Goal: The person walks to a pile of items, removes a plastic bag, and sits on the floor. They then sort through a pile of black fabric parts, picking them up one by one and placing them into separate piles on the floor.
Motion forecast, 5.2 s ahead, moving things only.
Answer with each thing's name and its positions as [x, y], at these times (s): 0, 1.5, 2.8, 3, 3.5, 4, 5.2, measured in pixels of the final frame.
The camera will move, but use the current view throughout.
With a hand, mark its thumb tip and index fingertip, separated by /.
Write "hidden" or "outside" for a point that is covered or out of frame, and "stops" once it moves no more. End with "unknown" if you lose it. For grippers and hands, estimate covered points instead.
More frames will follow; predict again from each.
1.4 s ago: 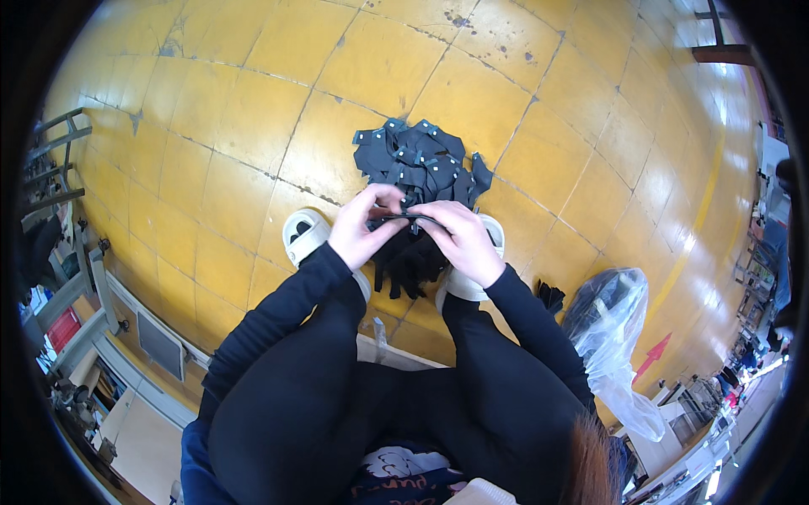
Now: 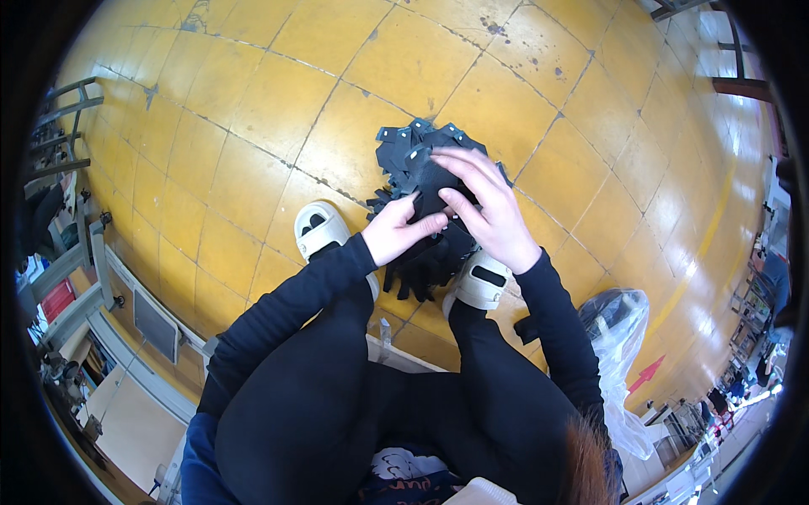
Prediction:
black fabric piece: [434, 192] [580, 229] stops
black fabric piece: [501, 185] [501, 185] [570, 229] stops
left hand: [445, 221]/[447, 213] [420, 161]/[421, 159] [422, 177]/[428, 159] [424, 175]/[432, 157] [423, 176]/[431, 159] [425, 187]/[425, 186] [425, 171]/[425, 158]
right hand: [447, 193]/[439, 167] [520, 189]/[526, 174] [575, 221]/[579, 210] [539, 188]/[535, 180] [472, 168]/[469, 160] [474, 173]/[479, 172] [483, 175]/[480, 164]

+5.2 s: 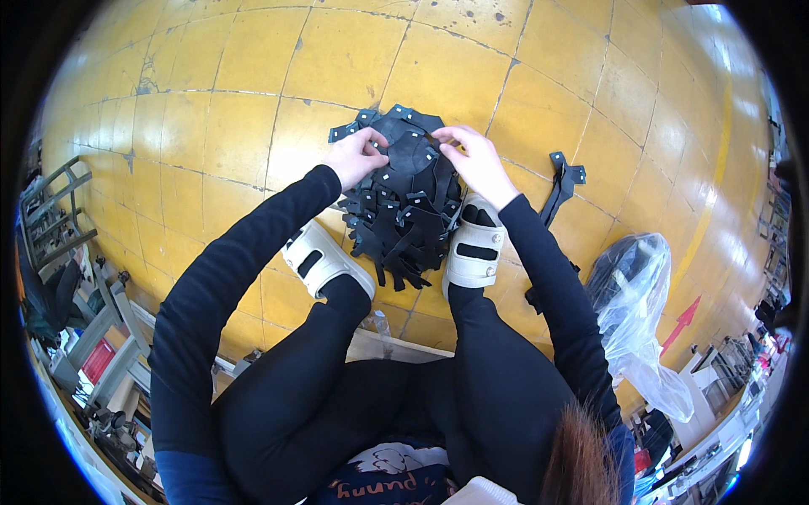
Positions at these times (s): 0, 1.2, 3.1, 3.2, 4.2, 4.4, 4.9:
black fabric piece: hidden [388, 213] [354, 197] [354, 197] [344, 182] [327, 154] [367, 107]
black fabric piece: hidden hidden [427, 179] [427, 179] [424, 148] [444, 119] [385, 115]
left hand: [384, 160]/[383, 146] [380, 216]/[381, 209] [362, 209]/[360, 200] [362, 208]/[360, 199] [352, 189]/[352, 181] [333, 155]/[339, 147] [386, 130]/[401, 132]
right hand: [444, 147]/[440, 137] [476, 173]/[478, 168] [457, 174]/[455, 166] [455, 170]/[452, 163] [461, 131]/[462, 129] [482, 109]/[481, 103] [464, 93]/[456, 83]

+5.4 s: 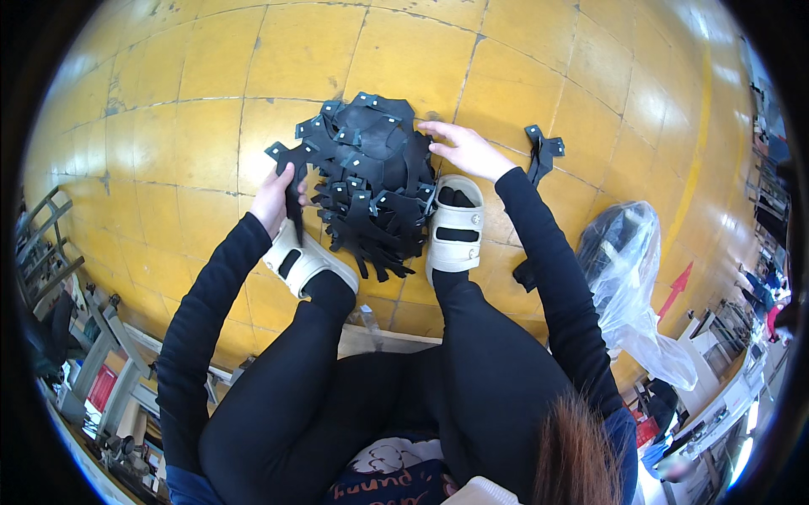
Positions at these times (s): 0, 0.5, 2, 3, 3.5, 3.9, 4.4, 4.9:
black fabric piece: [287, 160] [243, 167] [243, 182] stops
black fabric piece: [300, 157] [252, 167] [251, 181] stops
left hand: [293, 165]/[297, 165] [250, 181]/[252, 170] [318, 205]/[319, 201] [323, 175]/[320, 185] [370, 187]/[348, 172] [329, 200]/[319, 192] [337, 153]/[332, 157] [373, 192]/[345, 190]
right hand: [433, 143]/[424, 133] [452, 141]/[447, 133] [422, 201]/[417, 164] [398, 190]/[392, 162] [406, 184]/[401, 150] [428, 197]/[434, 155] [418, 161]/[414, 141] [393, 182]/[396, 152]

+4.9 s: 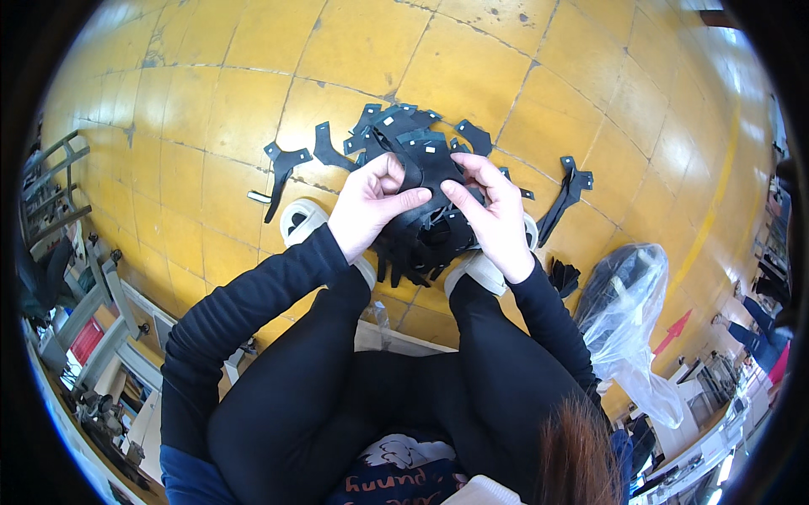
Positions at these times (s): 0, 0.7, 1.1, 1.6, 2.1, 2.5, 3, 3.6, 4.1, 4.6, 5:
black fabric piece: [279, 160] [279, 160] [279, 160] [279, 160] [279, 160] [279, 160] [279, 157] [244, 161] [248, 213] [264, 193] [258, 198]
black fabric piece: [287, 160] [287, 160] [287, 160] [287, 160] [287, 160] [287, 160] [291, 159] [254, 157] [255, 220] [276, 195] [272, 198]
black fabric piece: [412, 177] [419, 188] [417, 190] [424, 199] [411, 204] [336, 170] [278, 158] [249, 162] [251, 218] [270, 195] [268, 201]
black fabric piece: [437, 167] [430, 168] [430, 168] [422, 165] [418, 176] [440, 192] [447, 207] [446, 208] [440, 216] [440, 210] [405, 223]
left hand: [423, 195]/[396, 187] [421, 200]/[414, 172] [420, 204]/[413, 173] [433, 209]/[425, 175] [434, 219]/[431, 204] [356, 169]/[355, 168] [285, 162]/[273, 165] [245, 155]/[247, 157] [263, 229]/[256, 204] [280, 197]/[261, 187] [403, 226]/[411, 224]
right hand: [445, 188]/[451, 161] [456, 197]/[454, 192] [457, 202]/[453, 196] [462, 204]/[460, 200] [441, 204]/[429, 191] [461, 204]/[453, 187] [461, 217]/[452, 201] [462, 214]/[454, 193] [455, 229]/[449, 196] [452, 237]/[450, 228] [425, 258]/[422, 253]

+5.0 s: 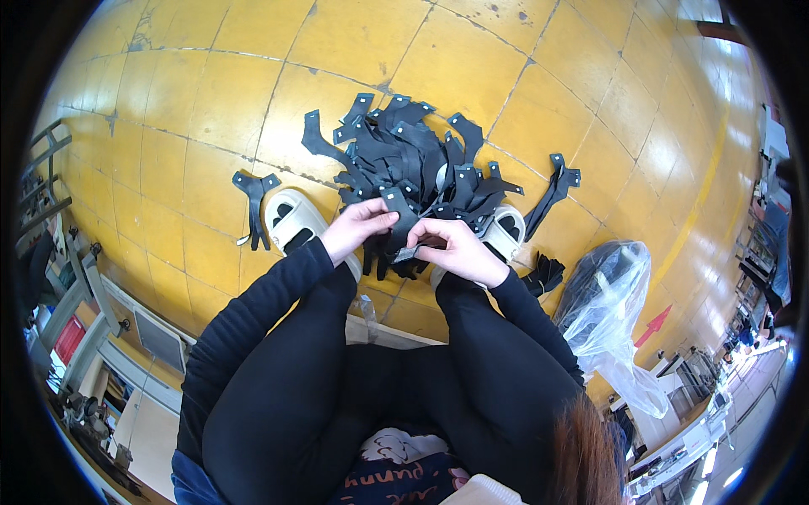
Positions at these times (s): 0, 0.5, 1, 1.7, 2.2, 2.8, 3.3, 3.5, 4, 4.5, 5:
black fabric piece: [401, 216] [378, 187] [300, 134] [276, 79] stops
black fabric piece: hidden hidden hidden hidden hidden [398, 204] [395, 191] [403, 167] [280, 76] stops
left hand: [394, 218]/[401, 217] [365, 196]/[368, 180] [309, 155]/[310, 127] [266, 102]/[255, 84] [358, 198]/[352, 194] [373, 199]/[374, 189] [381, 192]/[381, 174] [399, 175]/[399, 168] [269, 91]/[270, 82] [265, 100]/[261, 85] [379, 206]/[385, 197]
right hand: [416, 251]/[413, 246] [454, 215]/[449, 207] [499, 172]/[496, 165] [482, 185]/[479, 176] [453, 168]/[463, 142] [423, 195]/[424, 182] [432, 182]/[436, 176] [450, 152]/[452, 145] [458, 176]/[453, 165] [429, 202]/[426, 190] [412, 216]/[404, 200]

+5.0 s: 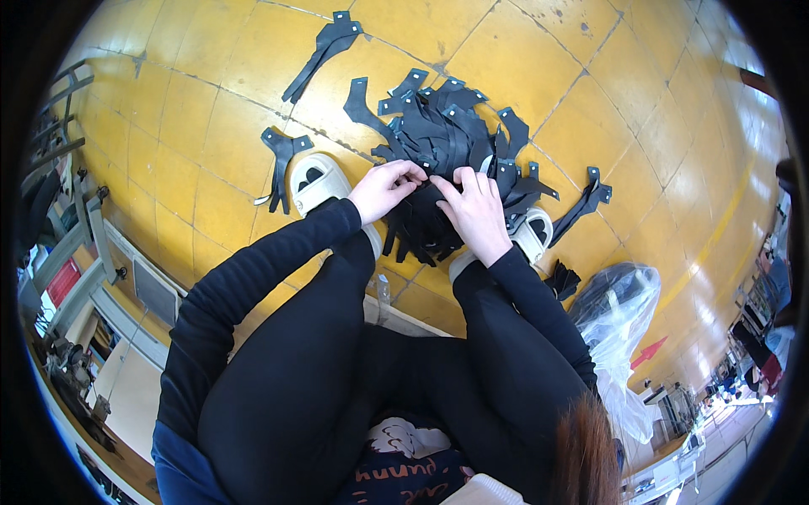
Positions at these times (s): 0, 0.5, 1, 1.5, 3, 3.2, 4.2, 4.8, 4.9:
black fabric piece: [427, 191] [454, 155] [331, 29] stops
bunch of black fabric pieces: hidden hidden hidden hidden [413, 176] [421, 184] [460, 157] [486, 182] [472, 201]
left hand: [414, 186]/[422, 178] [434, 167]/[437, 165] [317, 40]/[319, 28] [384, 134]/[391, 128] [399, 167]/[406, 158] [399, 180]/[407, 172] [431, 158]/[441, 156] [455, 156]/[474, 170] [454, 181]/[463, 184]
right hand: [447, 203]/[442, 185] [491, 155]/[496, 140] [495, 187]/[492, 176] [482, 193]/[480, 185] [519, 192]/[516, 187] [495, 205]/[493, 197] [450, 168]/[462, 185] [468, 211]/[481, 223] [450, 231]/[461, 245]

